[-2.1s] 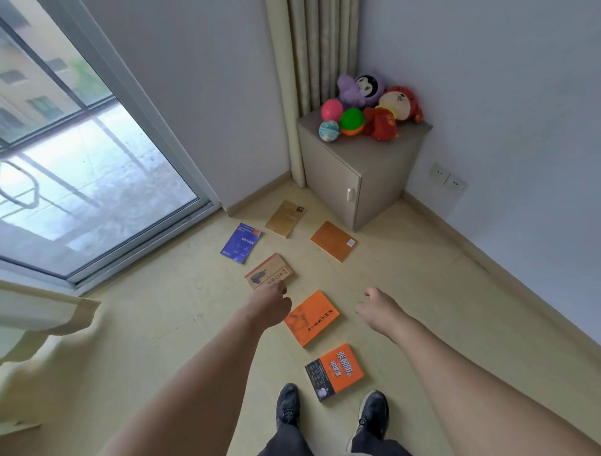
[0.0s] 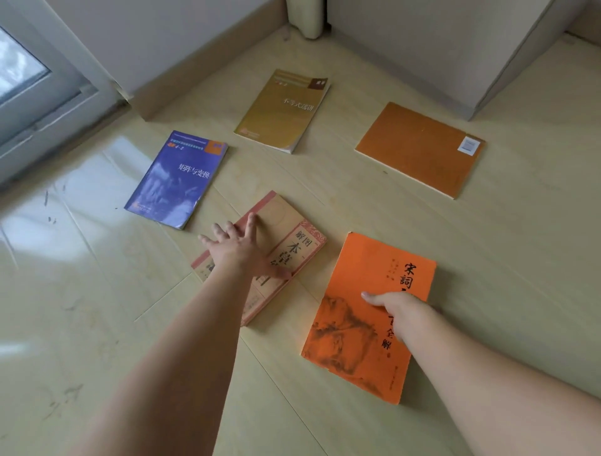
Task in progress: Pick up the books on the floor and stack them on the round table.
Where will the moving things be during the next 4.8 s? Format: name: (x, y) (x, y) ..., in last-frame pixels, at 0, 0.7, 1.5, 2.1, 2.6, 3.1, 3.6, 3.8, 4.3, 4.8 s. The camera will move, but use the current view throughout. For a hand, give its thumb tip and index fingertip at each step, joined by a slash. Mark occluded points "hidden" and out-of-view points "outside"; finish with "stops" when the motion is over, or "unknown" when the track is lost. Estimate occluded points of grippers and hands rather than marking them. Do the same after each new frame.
tan book with red spine and robed figure: (260, 256) (266, 264) (294, 276) hidden hidden hidden hidden hidden hidden hidden
bright orange book with ink painting: (370, 316) (364, 305) (407, 323) hidden hidden hidden hidden hidden hidden hidden
left hand: (292, 272)/(247, 208) (299, 282)/(252, 216) (284, 270)/(278, 257) unknown
right hand: (361, 306)/(391, 325) (351, 287)/(401, 293) (412, 289)/(424, 296) unknown

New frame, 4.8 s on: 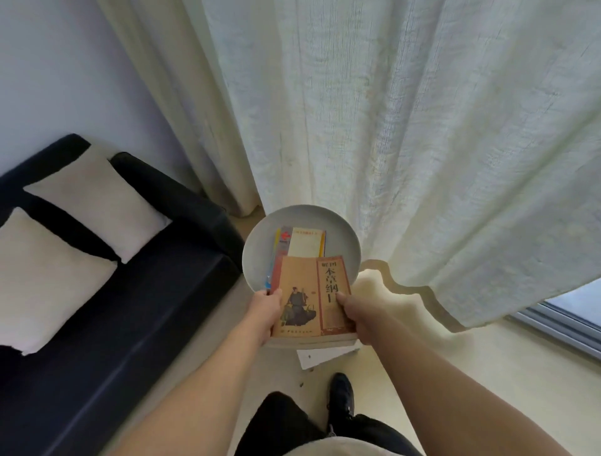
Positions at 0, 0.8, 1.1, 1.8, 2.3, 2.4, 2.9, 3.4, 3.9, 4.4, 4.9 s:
tan book with red spine and robed figure: (313, 296) (301, 258) (298, 261) (297, 244) stops
left hand: (282, 288)/(287, 293) (277, 248)/(279, 245) (270, 249)/(271, 244) (346, 256)/(343, 259) (557, 426)/(535, 410) outside outside outside unknown
right hand: (339, 292)/(329, 300) (306, 254)/(305, 249) (304, 254)/(305, 254) (392, 306)/(407, 294) outside outside outside unknown

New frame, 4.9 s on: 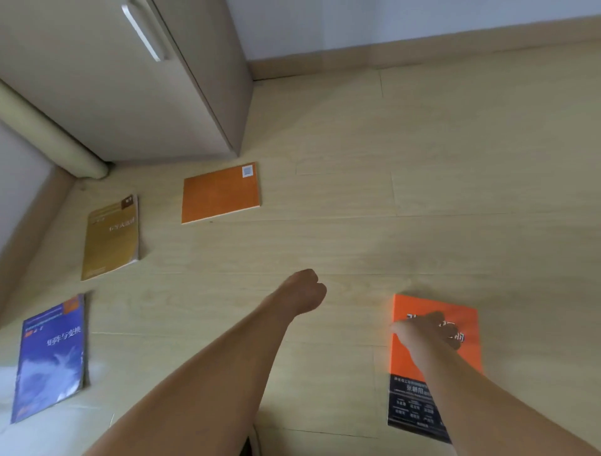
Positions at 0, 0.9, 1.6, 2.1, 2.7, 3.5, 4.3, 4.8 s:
thick orange and black book: (435, 367) (291, 282) (275, 251) (273, 249) (231, 239) hidden hidden hidden
thin burnt-orange textbook: (221, 193) (221, 193) (223, 192) (217, 200) (130, 195) hidden hidden hidden
left hand: (317, 287)/(315, 284) (260, 226)/(262, 217) (237, 202)/(237, 160) (234, 202)/(224, 173) (87, 188)/(92, 198) unknown
right hand: (403, 332)/(443, 324) (298, 267)/(318, 282) (283, 236)/(310, 246) (280, 235)/(309, 244) (251, 213)/(273, 212) unknown

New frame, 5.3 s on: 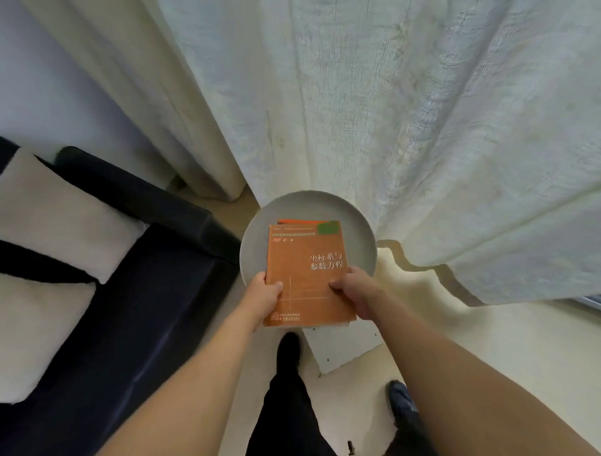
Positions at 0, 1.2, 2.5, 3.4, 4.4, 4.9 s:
thick orange and black book: (302, 222) (335, 317) hidden hidden hidden hidden
thin burnt-orange textbook: (307, 274) (299, 259) stops
left hand: (280, 278)/(278, 275) (465, 301)/(452, 291) outside outside outside outside
right hand: (332, 285)/(327, 277) (534, 356)/(544, 336) outside outside unknown

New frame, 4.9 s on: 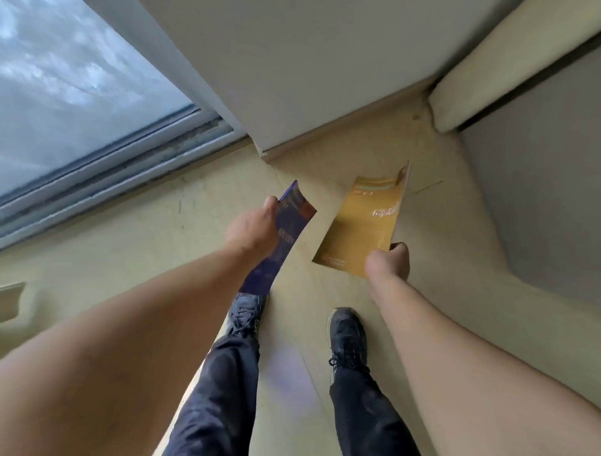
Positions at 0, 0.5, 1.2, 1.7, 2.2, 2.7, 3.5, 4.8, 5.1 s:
thin blue textbook: (281, 237) hidden hidden hidden hidden hidden hidden outside outside
thin mustard-yellow textbook: (363, 224) outside hidden hidden hidden hidden hidden outside outside

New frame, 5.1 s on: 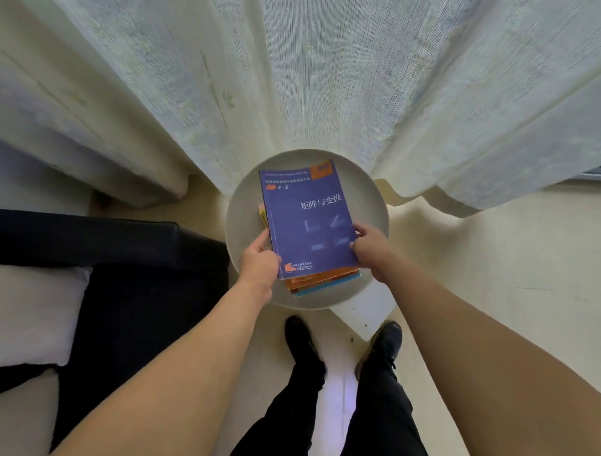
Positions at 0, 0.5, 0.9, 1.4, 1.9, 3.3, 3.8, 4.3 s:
thin blue textbook: (308, 219) (311, 238) (311, 238) (311, 238) (316, 233) (438, 145) (406, 251) (317, 228)
thin mustard-yellow textbook: (315, 275) hidden hidden hidden hidden (277, 221) stops
left hand: (280, 249)/(270, 230) (273, 242)/(273, 234) (275, 284)/(277, 270) (286, 247)/(280, 246) (309, 239)/(293, 243) (399, 164)/(406, 160) (373, 288)/(374, 280) (293, 246)/(295, 243)
right hand: (351, 243)/(346, 226) (333, 276)/(336, 266) (359, 320)/(367, 296) (370, 281)/(386, 251) (369, 229)/(369, 210) (497, 163)/(487, 156) (451, 245)/(430, 232) (350, 231)/(341, 230)

